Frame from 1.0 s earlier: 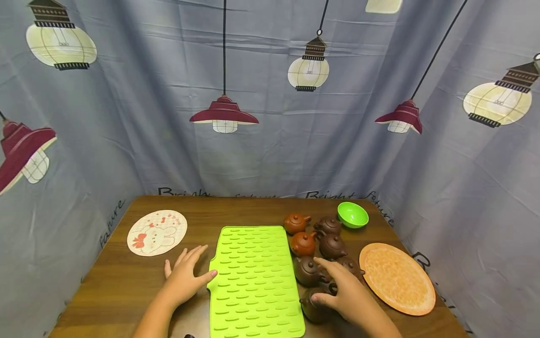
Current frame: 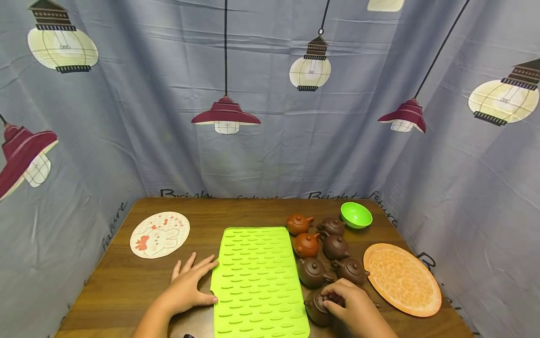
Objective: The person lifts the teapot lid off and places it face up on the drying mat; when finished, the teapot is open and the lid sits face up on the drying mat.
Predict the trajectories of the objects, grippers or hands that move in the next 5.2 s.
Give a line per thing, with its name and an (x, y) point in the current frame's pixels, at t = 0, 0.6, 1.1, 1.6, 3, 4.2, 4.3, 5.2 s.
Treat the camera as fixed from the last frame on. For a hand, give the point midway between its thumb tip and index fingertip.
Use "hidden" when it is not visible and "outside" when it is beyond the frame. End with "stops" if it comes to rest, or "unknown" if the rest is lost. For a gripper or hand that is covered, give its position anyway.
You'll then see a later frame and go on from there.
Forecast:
dark brown clay teapot lid: (322, 301) (321, 297) (302, 290) (287, 282) (242, 305) (237, 313) stops
right hand: (326, 303) (325, 298) (311, 292) (295, 286) (249, 305) (248, 311) (249, 309) (290, 279)

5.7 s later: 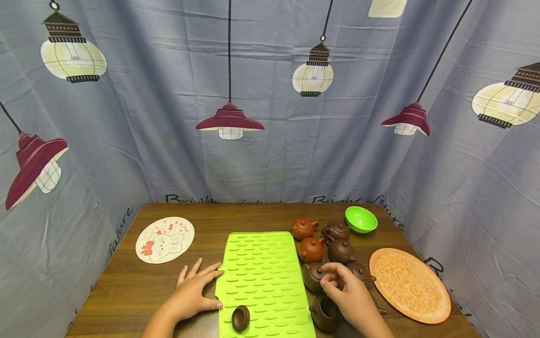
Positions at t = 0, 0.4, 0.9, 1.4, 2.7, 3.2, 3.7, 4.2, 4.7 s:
dark brown clay teapot lid: (366, 301) (366, 301) (366, 301) (366, 301) (361, 294) (336, 285) (317, 287) (294, 291) (278, 303)
right hand: (326, 277) (344, 280) (363, 281) (373, 291) (370, 295) (347, 289) (321, 286) (297, 292) (283, 303)

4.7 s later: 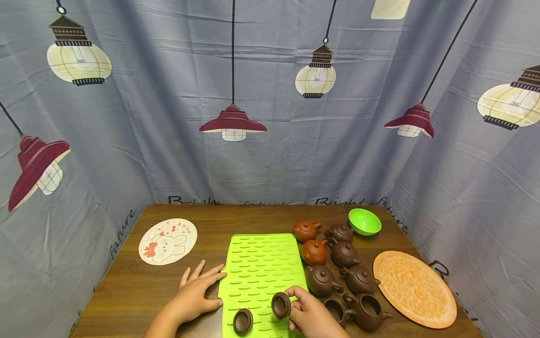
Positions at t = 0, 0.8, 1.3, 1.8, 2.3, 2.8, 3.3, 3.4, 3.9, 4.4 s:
dark brown clay teapot lid: (281, 305) (272, 319) stops
right hand: (286, 306) (280, 321) (284, 323) (287, 321) (292, 304) (316, 280) (323, 276) (323, 276) (327, 275) (329, 275)

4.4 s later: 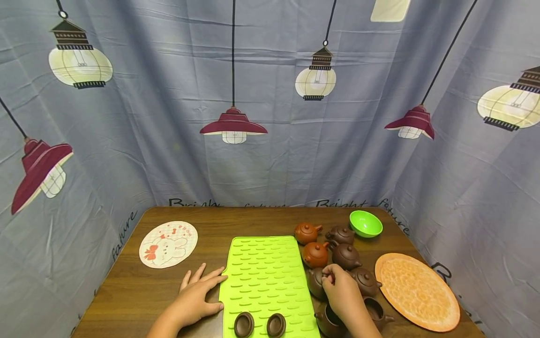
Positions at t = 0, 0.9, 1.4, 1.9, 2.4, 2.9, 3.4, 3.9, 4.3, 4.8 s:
dark brown clay teapot lid: (321, 277) (319, 273) (317, 271) (312, 272) (302, 272) (287, 276) (271, 281) (256, 287) (251, 293) (248, 296)
right hand: (330, 278) (329, 274) (328, 273) (320, 272) (309, 273) (294, 275) (278, 282) (264, 288) (261, 294) (258, 297)

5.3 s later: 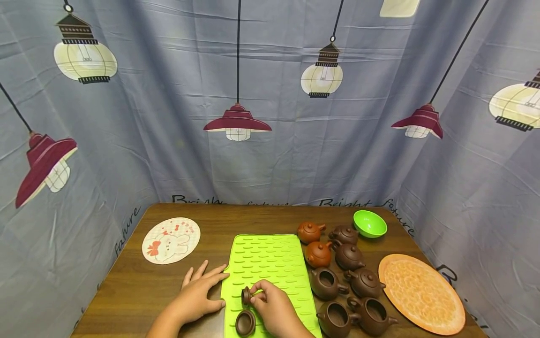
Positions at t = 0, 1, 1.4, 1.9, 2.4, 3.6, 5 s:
right hand: (254, 299) (255, 301) (262, 298) (283, 289) (306, 278) (370, 268) (377, 278)

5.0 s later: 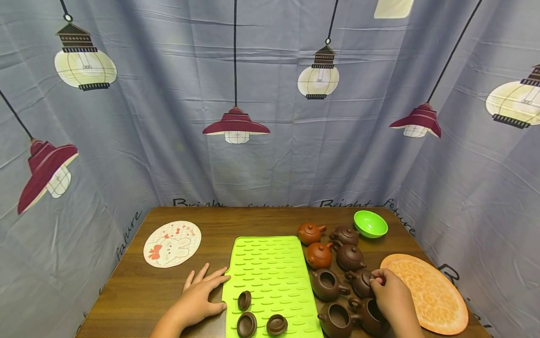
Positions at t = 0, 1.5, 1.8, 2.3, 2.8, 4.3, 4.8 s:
dark brown clay teapot lid: (367, 278) (317, 269) (292, 277) (272, 285) (270, 291) (272, 296) (272, 296)
right hand: (378, 278) (319, 271) (296, 277) (280, 288) (280, 295) (288, 288) (298, 268)

